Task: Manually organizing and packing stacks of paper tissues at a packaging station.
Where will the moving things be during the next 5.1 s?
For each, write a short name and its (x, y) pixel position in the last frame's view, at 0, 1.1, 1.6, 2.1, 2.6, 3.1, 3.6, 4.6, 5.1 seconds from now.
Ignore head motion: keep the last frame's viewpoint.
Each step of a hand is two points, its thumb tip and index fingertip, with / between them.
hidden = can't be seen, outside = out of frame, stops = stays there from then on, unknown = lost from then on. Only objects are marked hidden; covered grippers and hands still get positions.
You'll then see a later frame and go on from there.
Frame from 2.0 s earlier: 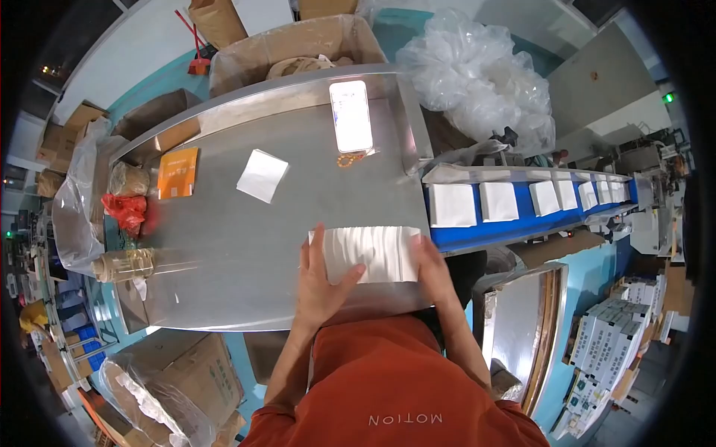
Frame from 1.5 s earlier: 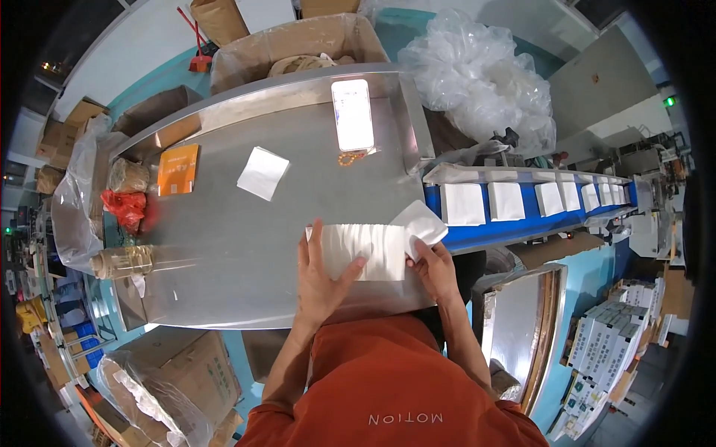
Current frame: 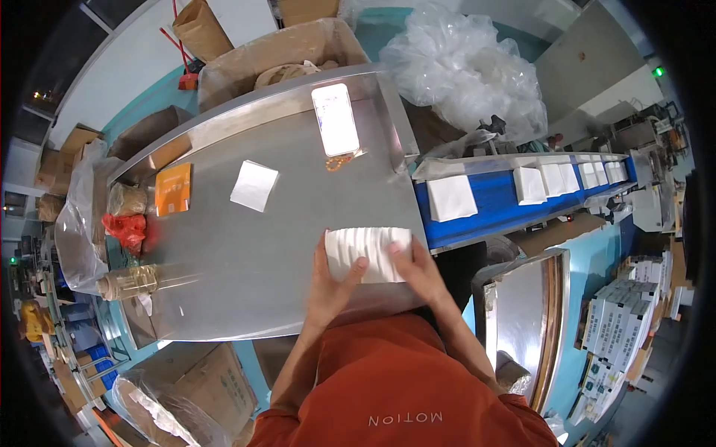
short stack of white tissues: (368, 254) (337, 248) (357, 250) (368, 252) (377, 252) (384, 253) (373, 256) hidden hidden
small white tissue bundle: hidden (404, 217) (473, 195) (473, 195) hidden hidden hidden hidden hidden
left hand: (363, 262)/(326, 234) (362, 264)/(318, 224) (375, 265)/(328, 230) (379, 266)/(337, 230) (386, 270)/(360, 235) (381, 266)/(362, 238) (390, 273)/(363, 239) (356, 257)/(341, 234) (374, 256)/(365, 232)
right hand: (392, 246)/(392, 235) (412, 237)/(403, 239) (394, 253)/(386, 252) (387, 252)/(381, 249) (388, 248)/(385, 246) (396, 243)/(394, 239) (427, 239)/(416, 240) (435, 249)/(428, 246) (388, 319)/(387, 311)

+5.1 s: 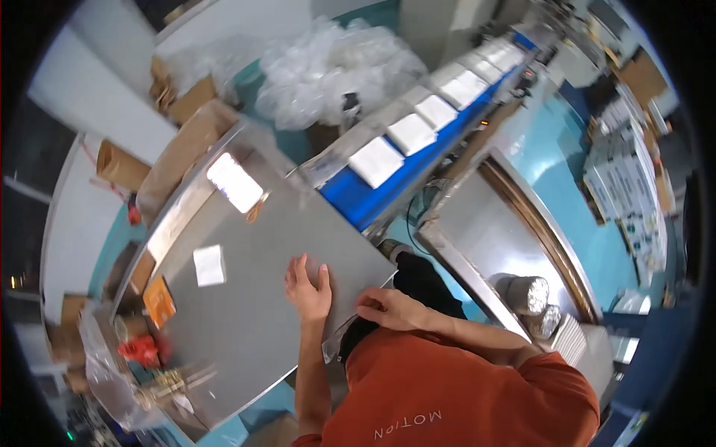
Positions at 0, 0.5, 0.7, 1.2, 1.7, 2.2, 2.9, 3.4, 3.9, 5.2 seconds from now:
long row of white folded tissues: (568, 341) (568, 341) (568, 341) (568, 341) (568, 341) (556, 349) (530, 322) (538, 280) (297, 315) (218, 297)
tape-wrapped cylindrical weight: (528, 295) (528, 295) (531, 280) (581, 325) stops
tape-wrapped cylindrical weight: (544, 322) (544, 322) (544, 322) (539, 315) (535, 307) (554, 270) (554, 270) (554, 270) (554, 270) (535, 295)
left hand: (324, 269)/(304, 255) (507, 313)/(534, 290) (522, 296)/(543, 271) (580, 310)/(579, 298) (510, 314)/(531, 279) (534, 295)/(526, 281) (527, 292)/(518, 275) (509, 290)/(475, 240) (258, 377)/(245, 372) (275, 346)/(252, 332)
right hand: (361, 311)/(360, 307) (532, 323)/(536, 315) (575, 352)/(581, 349) (582, 335)/(586, 334) (576, 401)/(582, 405) (586, 396)/(588, 397) (564, 363)/(564, 362) (594, 336)/(596, 328) (339, 266)/(350, 224) (522, 292)/(546, 274)

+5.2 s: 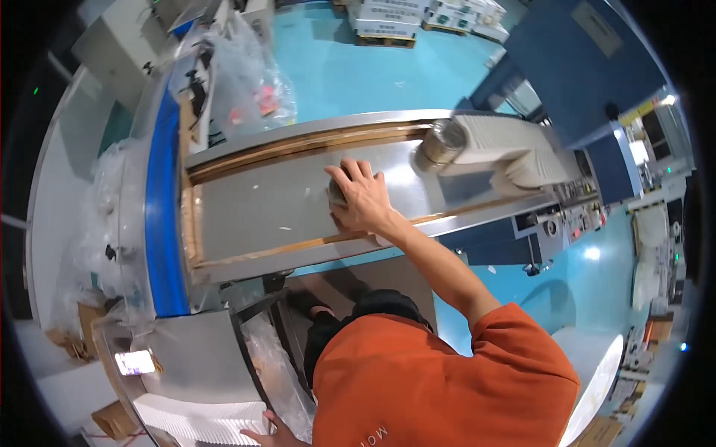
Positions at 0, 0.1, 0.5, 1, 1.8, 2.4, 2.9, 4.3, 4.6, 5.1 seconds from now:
long row of white folded tissues: (204, 422) (204, 413) (198, 418) (220, 422) (215, 399) (249, 393) (260, 380) (246, 378) (230, 385) (228, 384)
tape-wrapped cylindrical weight: (343, 194) (399, 193) (514, 182) (512, 180) (512, 180) hidden hidden hidden hidden hidden
small white tissue bundle: hidden hidden hidden hidden hidden hidden hidden (188, 309) (189, 321) (156, 276)
left hand: (266, 414)/(246, 420) (254, 416)/(242, 419) (231, 428)/(242, 413) (268, 424)/(250, 421) (148, 389)/(144, 400) outside outside outside stops
right hand: (340, 201)/(339, 165) (385, 202)/(404, 163) (502, 186)/(526, 171) (278, 416)/(269, 389) (265, 408)/(277, 377) (203, 346)/(188, 315) (190, 301)/(198, 301) (191, 311)/(196, 307) (194, 323)/(202, 322) (180, 321)/(194, 321)

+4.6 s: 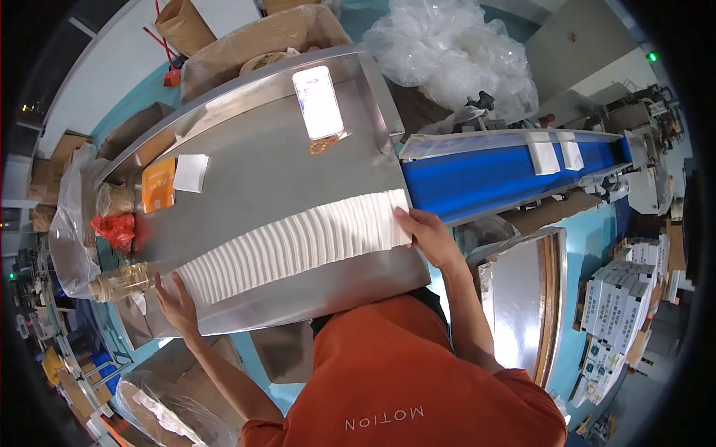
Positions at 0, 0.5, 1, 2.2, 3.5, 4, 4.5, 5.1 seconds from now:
small white tissue bundle: (401, 216) (457, 176) (457, 176) hidden hidden hidden hidden hidden
left hand: (174, 275)/(155, 272) (176, 275)/(157, 271) (178, 271)/(159, 268) (185, 262)/(165, 258) (196, 255)/(172, 248) (200, 252)/(176, 245) (204, 250)/(181, 242) (205, 249)/(180, 242)
right hand: (396, 221)/(395, 226) (404, 207)/(394, 214) (415, 230)/(410, 231) (427, 215)/(419, 215) (385, 212)/(387, 209) (379, 214)/(386, 207) (380, 214)/(382, 209) (402, 223)/(391, 232)

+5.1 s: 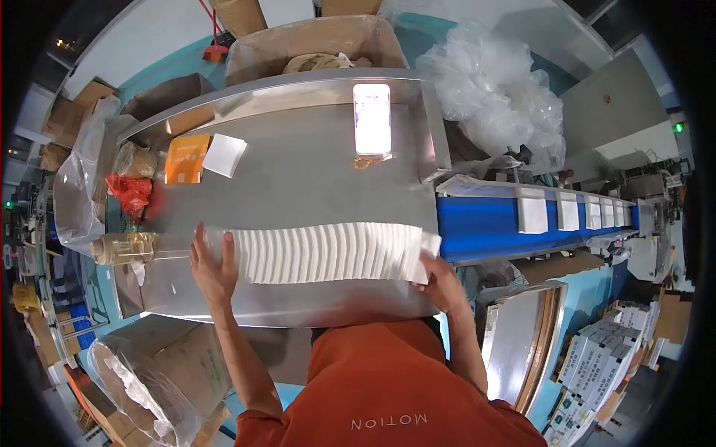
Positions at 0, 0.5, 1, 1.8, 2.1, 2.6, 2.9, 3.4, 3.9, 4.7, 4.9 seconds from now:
long row of white folded tissues: (322, 253) (323, 252) (329, 251) (335, 252) (331, 254) (338, 252) (337, 253) (341, 254) (345, 254) (335, 253) (350, 253)
small white tissue bundle: hidden hidden hidden (448, 228) (475, 218) hidden hidden hidden hidden hidden hidden
small white tissue bundle: hidden hidden hidden hidden hidden (445, 231) (487, 216) hidden hidden hidden hidden
left hand: (226, 236)/(200, 224) (231, 237)/(203, 224) (238, 235)/(209, 221) (248, 235)/(219, 219) (253, 234)/(224, 218) (258, 238)/(227, 221) (264, 239)/(230, 221) (273, 241)/(241, 220) (279, 244)/(246, 221) (280, 243)/(248, 219) (293, 245)/(261, 218)
right hand: (425, 253)/(412, 258) (420, 249)/(409, 254) (420, 244)/(409, 242) (432, 250)/(426, 246) (410, 243)/(404, 242) (439, 247)/(430, 244) (414, 242)/(403, 242) (407, 248)/(405, 242) (412, 247)/(412, 243) (416, 254)/(410, 252) (435, 244)/(428, 242)

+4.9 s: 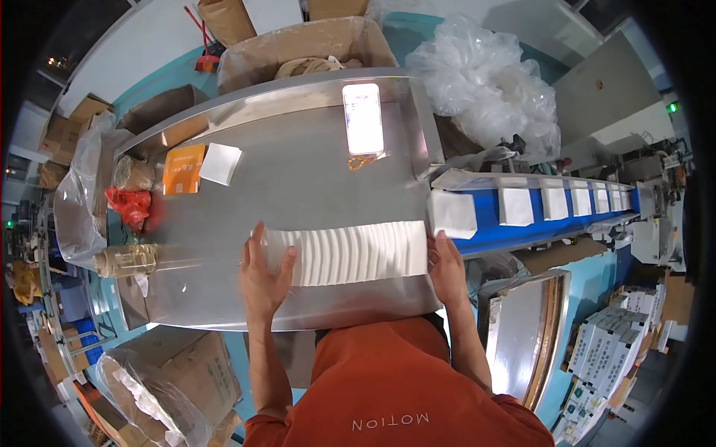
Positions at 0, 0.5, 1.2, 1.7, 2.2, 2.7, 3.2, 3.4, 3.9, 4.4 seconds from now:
left hand: (291, 249)/(259, 224) (291, 250)/(254, 225) (308, 256)/(271, 226) (307, 255)/(267, 226) (310, 255)/(267, 226) (302, 250)/(265, 223) (277, 245)/(254, 226) (286, 247)/(262, 229) (306, 251)/(265, 225) (338, 262)/(293, 225)
right hand: (434, 239)/(427, 238) (428, 248)/(420, 249) (421, 241)/(415, 241) (431, 245)/(423, 249) (407, 257)/(398, 260) (399, 240)/(393, 236) (398, 246)/(397, 240) (403, 254)/(400, 256) (393, 246)/(388, 240) (396, 244)/(396, 238)

